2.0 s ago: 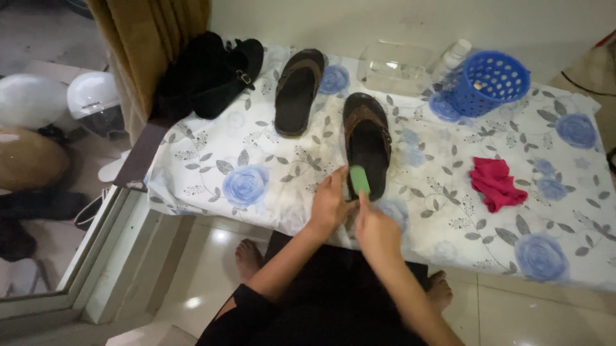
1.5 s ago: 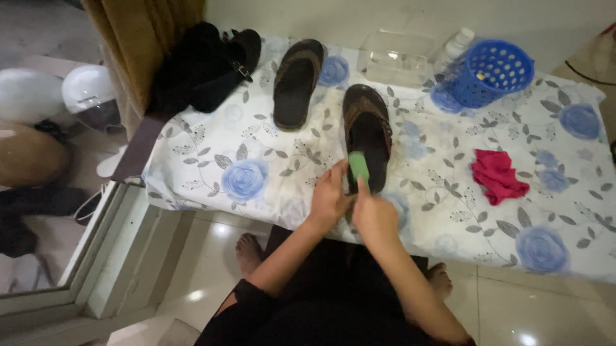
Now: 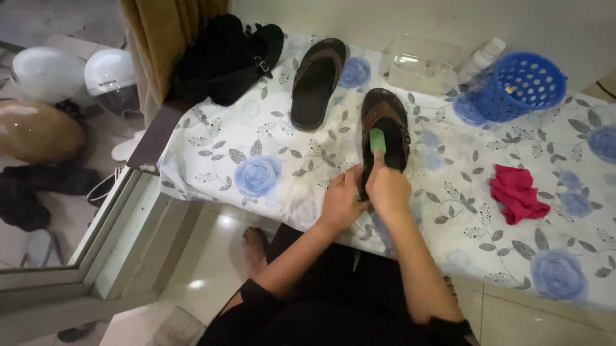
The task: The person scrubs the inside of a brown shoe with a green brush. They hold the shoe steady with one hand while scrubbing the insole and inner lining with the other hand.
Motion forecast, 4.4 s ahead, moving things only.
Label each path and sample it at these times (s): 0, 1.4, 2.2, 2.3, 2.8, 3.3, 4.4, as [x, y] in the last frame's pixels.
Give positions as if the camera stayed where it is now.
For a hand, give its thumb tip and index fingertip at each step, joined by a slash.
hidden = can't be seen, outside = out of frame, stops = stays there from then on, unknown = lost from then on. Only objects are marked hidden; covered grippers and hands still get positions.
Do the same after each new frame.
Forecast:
green scrub brush: [377, 144] [381, 190] [373, 190] [384, 189] [393, 184] [379, 194] [395, 178]
right hand: [377, 171]/[378, 152] [384, 230]/[381, 200] [379, 225]/[372, 205] [388, 224]/[385, 206] [398, 215]/[393, 204] [389, 228]/[385, 219] [401, 209]/[397, 194]

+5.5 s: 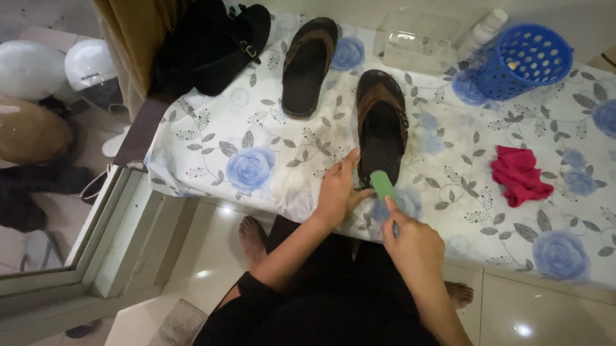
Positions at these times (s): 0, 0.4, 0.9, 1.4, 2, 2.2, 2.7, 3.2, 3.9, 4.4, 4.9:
green scrub brush: [383, 186] [373, 188] [370, 178] [368, 166] [397, 174] [387, 183] [400, 176] [395, 176] [400, 169] [385, 175] [400, 178]
right hand: [392, 220]/[386, 200] [380, 223]/[377, 212] [377, 209]/[373, 189] [372, 199]/[369, 177] [396, 211]/[393, 189] [390, 219]/[387, 199] [400, 212]/[397, 196] [399, 210]/[395, 198] [405, 203]/[401, 183] [384, 212]/[382, 205] [400, 213]/[400, 193]

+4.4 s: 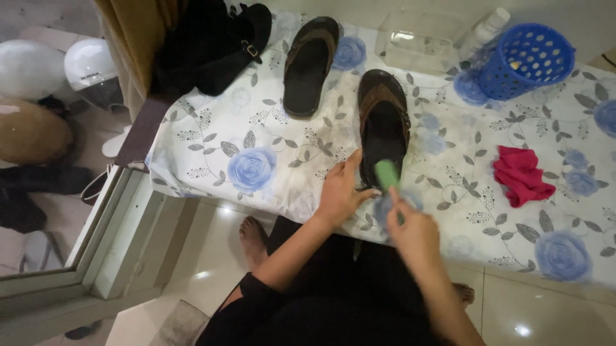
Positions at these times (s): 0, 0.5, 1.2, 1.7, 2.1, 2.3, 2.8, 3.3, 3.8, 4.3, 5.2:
green scrub brush: [387, 176] [402, 179] [395, 180] [392, 180] [383, 177] [392, 168] [395, 167] [395, 165] [393, 158] [384, 157] [398, 150]
right hand: [386, 213]/[384, 205] [402, 214]/[402, 194] [394, 214]/[396, 192] [389, 218]/[394, 191] [378, 213]/[381, 186] [391, 201]/[393, 179] [393, 202]/[393, 177] [395, 199]/[393, 177] [390, 190]/[388, 169] [383, 191]/[380, 170] [396, 184]/[398, 160]

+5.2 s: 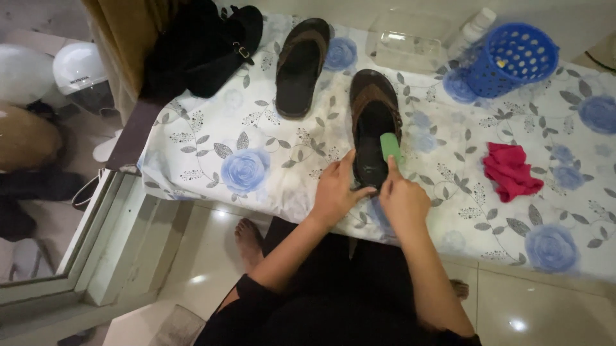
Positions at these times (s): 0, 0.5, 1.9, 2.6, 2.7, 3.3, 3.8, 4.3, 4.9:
green scrub brush: [390, 149] [387, 141] [368, 165] [366, 142] [367, 123] [367, 125] [366, 142] [363, 152] [363, 167]
right hand: [389, 183]/[391, 158] [384, 170]/[390, 149] [369, 204]/[370, 174] [364, 173]/[365, 150] [365, 151]/[365, 131] [367, 153]/[365, 131] [369, 174]/[368, 148] [365, 183]/[363, 160] [364, 201]/[361, 173]

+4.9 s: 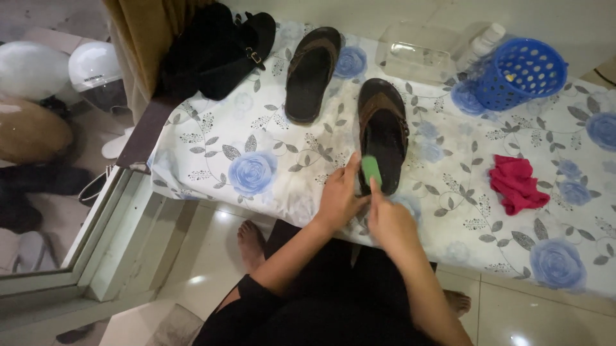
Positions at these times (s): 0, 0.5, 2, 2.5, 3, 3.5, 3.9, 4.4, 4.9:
green scrub brush: [372, 172] [372, 181] [386, 135] [385, 171] [383, 190] [377, 187] [377, 173] [385, 149] [392, 136]
right hand: [371, 207]/[369, 179] [376, 220]/[373, 190] [385, 161]/[386, 139] [384, 206]/[381, 181] [386, 227]/[383, 200] [380, 225]/[378, 199] [376, 207]/[372, 181] [384, 181]/[385, 157] [390, 165]/[394, 144]

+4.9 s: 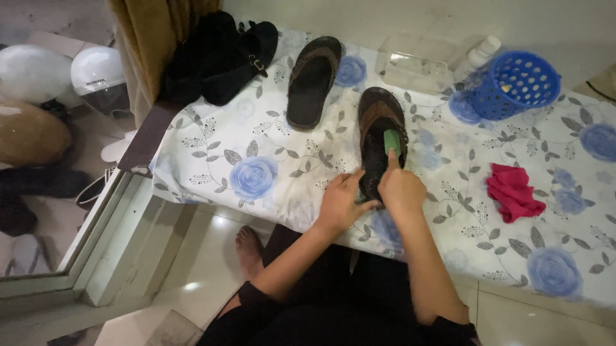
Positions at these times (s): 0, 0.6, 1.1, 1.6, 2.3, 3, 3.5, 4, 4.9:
green scrub brush: [392, 144] [393, 139] [393, 146] [395, 173] [395, 153] [389, 151] [388, 162] [389, 171] [395, 173]
right hand: [390, 173]/[393, 152] [389, 163]/[395, 141] [388, 174]/[397, 153] [387, 207]/[395, 182] [385, 185]/[395, 162] [384, 184]/[391, 159] [380, 199]/[388, 170] [383, 203]/[387, 180] [387, 204]/[390, 180]

